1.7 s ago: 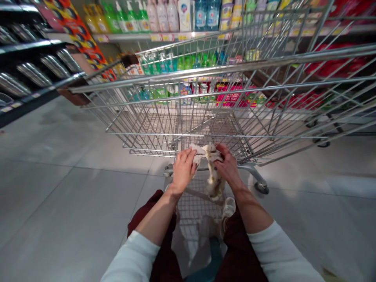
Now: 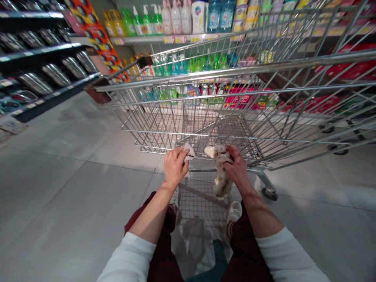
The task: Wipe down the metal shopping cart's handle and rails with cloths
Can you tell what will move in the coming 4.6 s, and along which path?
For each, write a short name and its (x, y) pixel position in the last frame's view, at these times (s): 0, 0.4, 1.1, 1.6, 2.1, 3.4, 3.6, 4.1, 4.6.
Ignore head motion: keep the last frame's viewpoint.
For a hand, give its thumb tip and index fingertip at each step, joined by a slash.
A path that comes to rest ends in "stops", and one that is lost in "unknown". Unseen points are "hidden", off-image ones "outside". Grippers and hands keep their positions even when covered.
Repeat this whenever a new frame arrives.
light gray cloth: (187, 152) (184, 149) (169, 141) (173, 151) (165, 149) (150, 142) (152, 138) (163, 143) (171, 150)
left hand: (185, 159)/(187, 150) (179, 150)/(180, 140) (168, 148)/(167, 137) (170, 157)/(172, 149) (162, 153)/(159, 138) (154, 147)/(136, 133) (163, 148)/(150, 132) (171, 151)/(167, 138) (179, 159)/(183, 145)

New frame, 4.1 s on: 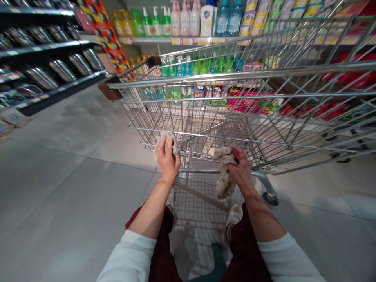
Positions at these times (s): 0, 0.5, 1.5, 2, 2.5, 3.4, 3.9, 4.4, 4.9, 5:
light gray cloth: (168, 142) (175, 149) (183, 152) (192, 144) (188, 157) (191, 159) (205, 160) (203, 165) (198, 167) (199, 167)
cream spotted cloth: (224, 170) (224, 170) (224, 169) (225, 170) (224, 170) (222, 171) (222, 170) (240, 152) (222, 160) (223, 160)
left hand: (176, 151)/(172, 138) (182, 159)/(187, 145) (187, 161)/(193, 148) (197, 155)/(207, 141) (195, 164)/(204, 152) (200, 168)/(208, 157) (205, 167)/(210, 153) (202, 166)/(209, 157) (201, 165)/(206, 157) (201, 165)/(204, 154)
right hand: (226, 162)/(229, 148) (225, 161)/(228, 147) (225, 161)/(229, 147) (226, 162)/(228, 147) (226, 162)/(228, 147) (224, 163)/(225, 149) (224, 163)/(225, 149) (232, 158)/(224, 150) (217, 167)/(208, 156) (217, 167)/(208, 157)

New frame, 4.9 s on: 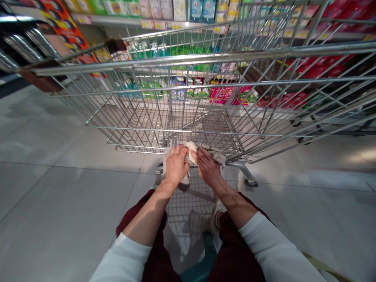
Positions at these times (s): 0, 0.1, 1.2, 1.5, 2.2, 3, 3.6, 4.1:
cream spotted cloth: (204, 154) (205, 154) (209, 151) (215, 146) (209, 151) (219, 148) (216, 158) (236, 143)
left hand: (184, 161)/(189, 153) (184, 161)/(186, 150) (184, 159)/(186, 142) (184, 160)/(186, 142) (182, 158)/(184, 140) stops
right hand: (200, 162)/(190, 152) (200, 161)/(190, 152) (201, 157)/(196, 154) (213, 153)/(204, 146) (203, 158)/(199, 150) (216, 146)/(218, 142) (213, 154)/(210, 149) (232, 147)/(226, 141)

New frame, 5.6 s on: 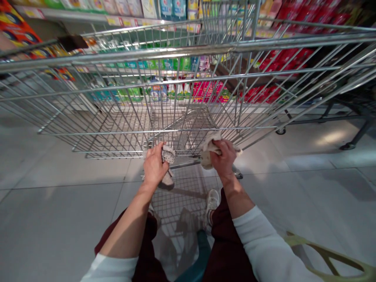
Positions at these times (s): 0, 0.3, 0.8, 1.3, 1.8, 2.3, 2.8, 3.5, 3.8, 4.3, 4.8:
cream spotted cloth: (211, 147) (227, 142) (212, 155) (221, 150) (227, 145) (222, 152) (234, 150) (229, 139) (219, 152) (241, 144) (232, 153)
right hand: (214, 149)/(210, 143) (224, 146)/(221, 139) (212, 154)/(206, 148) (224, 150)/(220, 143) (235, 143)/(233, 137) (228, 147)/(227, 142) (240, 145)/(238, 137) (222, 150)/(225, 138) (220, 155)/(219, 148) (235, 145)/(238, 135) (232, 151)/(229, 145)

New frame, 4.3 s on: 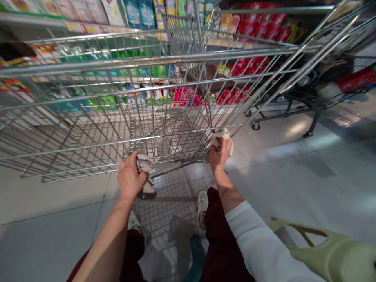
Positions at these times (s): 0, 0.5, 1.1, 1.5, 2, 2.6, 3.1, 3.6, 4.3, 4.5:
light gray cloth: (146, 170) (145, 171) (147, 171) (147, 176) (141, 199) (126, 233) (106, 280) hidden hidden hidden
cream spotted cloth: (219, 144) (213, 154) (226, 147) (226, 151) (230, 164) (232, 192) (241, 218) outside (245, 203) (322, 227)
empty metal shopping cart: (153, 108) (153, 108) (153, 108) (150, 121) (148, 139) (132, 159) (129, 188) (145, 200) (141, 194) (141, 195)
left hand: (142, 168)/(138, 151) (143, 168)/(138, 152) (144, 167)/(138, 152) (141, 171)/(139, 156) (134, 188)/(135, 171) (118, 224)/(120, 202) (93, 271)/(79, 244) unknown
right hand: (214, 146)/(216, 136) (212, 151)/(209, 146) (230, 138)/(229, 133) (228, 141)/(227, 141) (229, 153)/(225, 149) (234, 179)/(228, 174) (238, 203)/(232, 195) outside (246, 209)/(234, 197) (310, 226)/(323, 203)

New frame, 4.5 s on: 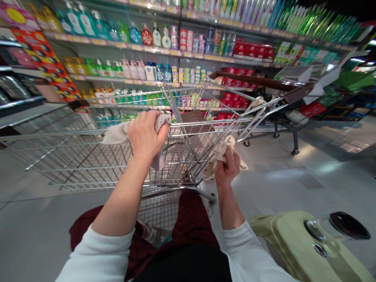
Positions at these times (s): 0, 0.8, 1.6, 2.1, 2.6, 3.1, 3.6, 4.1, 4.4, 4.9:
cream spotted cloth: (223, 155) (203, 159) (199, 163) (195, 134) (183, 164) (193, 142) (180, 162) (189, 135) (184, 158) (192, 135)
right hand: (221, 157)/(221, 145) (200, 164)/(193, 156) (189, 169)/(180, 165) (185, 143)/(175, 133) (176, 168)/(169, 165) (173, 147)/(165, 139) (172, 168)/(162, 165) (174, 136)/(166, 123) (172, 163)/(162, 159) (184, 138)/(171, 128)

